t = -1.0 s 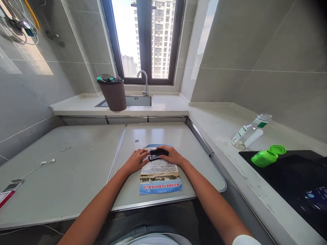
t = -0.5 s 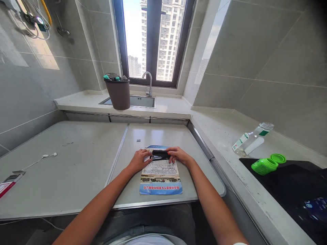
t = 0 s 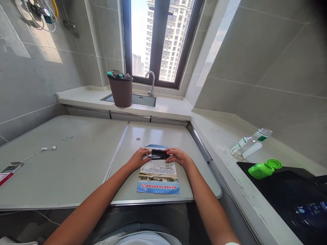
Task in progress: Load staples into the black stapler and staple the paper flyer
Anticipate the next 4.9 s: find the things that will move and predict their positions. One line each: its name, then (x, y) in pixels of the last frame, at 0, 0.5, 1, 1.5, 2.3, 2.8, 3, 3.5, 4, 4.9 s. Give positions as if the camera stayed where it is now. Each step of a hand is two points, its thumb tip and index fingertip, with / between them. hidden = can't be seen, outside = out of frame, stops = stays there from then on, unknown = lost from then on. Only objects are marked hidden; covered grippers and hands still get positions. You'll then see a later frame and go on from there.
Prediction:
black stapler: (159, 154) (159, 153) (153, 150) (155, 148) (158, 153) stops
left hand: (151, 158)/(152, 155) (151, 157)/(151, 155) (146, 147)/(146, 146) (146, 148)/(148, 148) (151, 152)/(147, 158) (152, 161)/(148, 163) (151, 156)/(149, 157) (137, 145)/(137, 145) (139, 148)/(140, 141) (142, 149)/(142, 141)
right hand: (168, 153)/(164, 151) (160, 153)/(158, 148) (159, 154)/(152, 153) (159, 153)/(153, 153) (159, 155)/(158, 149) (153, 160)/(148, 161) (159, 152)/(157, 153) (176, 145)/(175, 146) (177, 146)/(176, 141) (177, 146)/(175, 143)

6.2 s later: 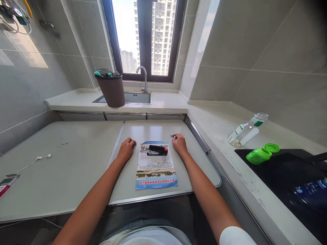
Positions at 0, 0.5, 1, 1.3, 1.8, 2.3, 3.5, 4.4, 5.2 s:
black stapler: (157, 150) (156, 150) (155, 150) (155, 150) (155, 150) (155, 150) (160, 147) (173, 138) (170, 148)
printed paper flyer: (156, 166) (156, 166) (156, 166) (156, 166) (156, 166) (156, 166) (156, 166) (152, 160) (150, 158)
strip of staples: (134, 142) (139, 143) (145, 149) (145, 149) (146, 149) hidden hidden hidden hidden
left hand: (134, 144)/(136, 144) (140, 143)/(140, 144) (145, 153)/(147, 150) (145, 152)/(147, 150) (145, 152)/(147, 149) (146, 153)/(148, 151) (145, 150)/(146, 149) (144, 154)/(145, 146) (142, 152)/(142, 144)
right hand: (174, 138)/(172, 136) (155, 155)/(152, 145) (156, 153)/(152, 146) (156, 153)/(152, 146) (156, 153)/(153, 146) (156, 153)/(153, 146) (158, 150)/(157, 143) (170, 140)/(171, 135) (167, 151)/(162, 145)

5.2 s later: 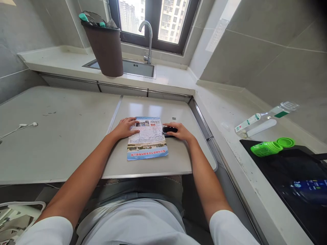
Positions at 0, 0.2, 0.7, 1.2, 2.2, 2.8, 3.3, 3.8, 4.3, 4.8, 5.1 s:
black stapler: (170, 130) (168, 132) (166, 132) (173, 130) (168, 121) (154, 129) (155, 130) (161, 131) (175, 130) (178, 129) (178, 129)
printed paper flyer: (147, 138) (147, 138) (146, 138) (146, 138) (150, 143) (153, 146) (153, 146) (160, 147) (175, 145) stops
left hand: (139, 131)/(140, 123) (139, 131)/(140, 123) (139, 131)/(139, 123) (139, 131)/(139, 123) (142, 133)/(145, 128) (144, 134)/(146, 127) (142, 130)/(144, 129) (137, 127)/(139, 125) (137, 127)/(139, 125) (136, 125)/(138, 125) (131, 121)/(133, 121)
right hand: (166, 133)/(163, 126) (164, 134)/(160, 129) (166, 135)/(163, 136) (173, 133)/(172, 130) (169, 123)/(170, 121) (155, 132)/(156, 128) (156, 134)/(156, 129) (163, 135)/(162, 130) (177, 135)/(175, 129) (194, 118)/(191, 125) (188, 121)/(189, 128)

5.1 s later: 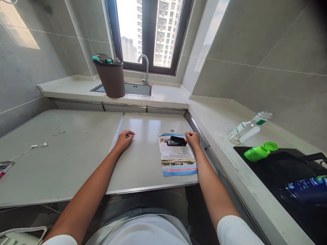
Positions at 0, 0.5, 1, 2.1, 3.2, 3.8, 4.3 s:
black stapler: (177, 141) (177, 141) (177, 141) (137, 143) (131, 144) stops
printed paper flyer: (177, 154) (177, 154) (177, 154) (135, 157) (131, 159) stops
left hand: (133, 136)/(135, 135) (133, 136)/(135, 136) (134, 137)/(136, 136) (123, 131)/(123, 129) (124, 133)/(124, 131) stops
right hand: (186, 132)/(187, 138) (182, 133)/(185, 131) (180, 135)/(181, 132) (148, 139)/(141, 133) (178, 133)/(175, 132) (165, 134)/(163, 135) (136, 148)/(137, 144)

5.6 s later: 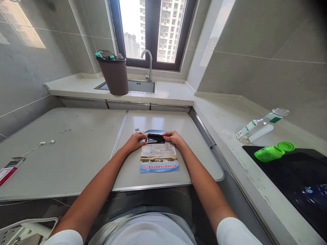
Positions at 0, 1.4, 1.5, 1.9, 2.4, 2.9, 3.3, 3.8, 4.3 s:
black stapler: (156, 139) (151, 136) (151, 136) (161, 133) (158, 137) stops
strip of staples: (137, 130) (137, 130) (137, 130) (137, 130) hidden hidden hidden (142, 132) (147, 134)
left hand: (148, 143)/(148, 140) (142, 132)/(145, 132) (143, 133)/(145, 132) (139, 130)/(137, 130) (147, 138)/(144, 134) (146, 134)/(145, 135) (140, 134)/(141, 131) (141, 133)/(143, 134) (146, 136)/(145, 134)
right hand: (162, 138)/(162, 136) (158, 139)/(154, 139) (158, 139)/(154, 139) (163, 135)/(164, 132) (155, 140)/(157, 133) (157, 137)/(156, 138) (180, 133)/(178, 132) (173, 130)/(170, 130) (165, 132)/(164, 133)

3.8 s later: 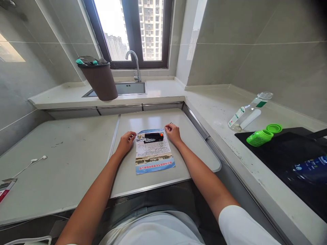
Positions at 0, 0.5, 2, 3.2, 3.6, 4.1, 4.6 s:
black stapler: (153, 137) (153, 137) (152, 138) (164, 126) (165, 130) (162, 137) (162, 136)
printed paper flyer: (153, 152) (153, 152) (153, 152) (154, 152) (147, 144) (141, 145) (141, 146)
left hand: (135, 136)/(137, 136) (140, 138)/(139, 137) (140, 142)/(141, 141) (146, 147)/(148, 141) (138, 142)/(139, 137) (136, 143)/(141, 138) (145, 148)/(152, 144)
right hand: (166, 128)/(164, 128) (158, 131)/(158, 133) (154, 139)/(152, 133) (164, 127)/(164, 124) (165, 132)/(163, 127) (162, 141)/(158, 136) (161, 138)/(157, 133)

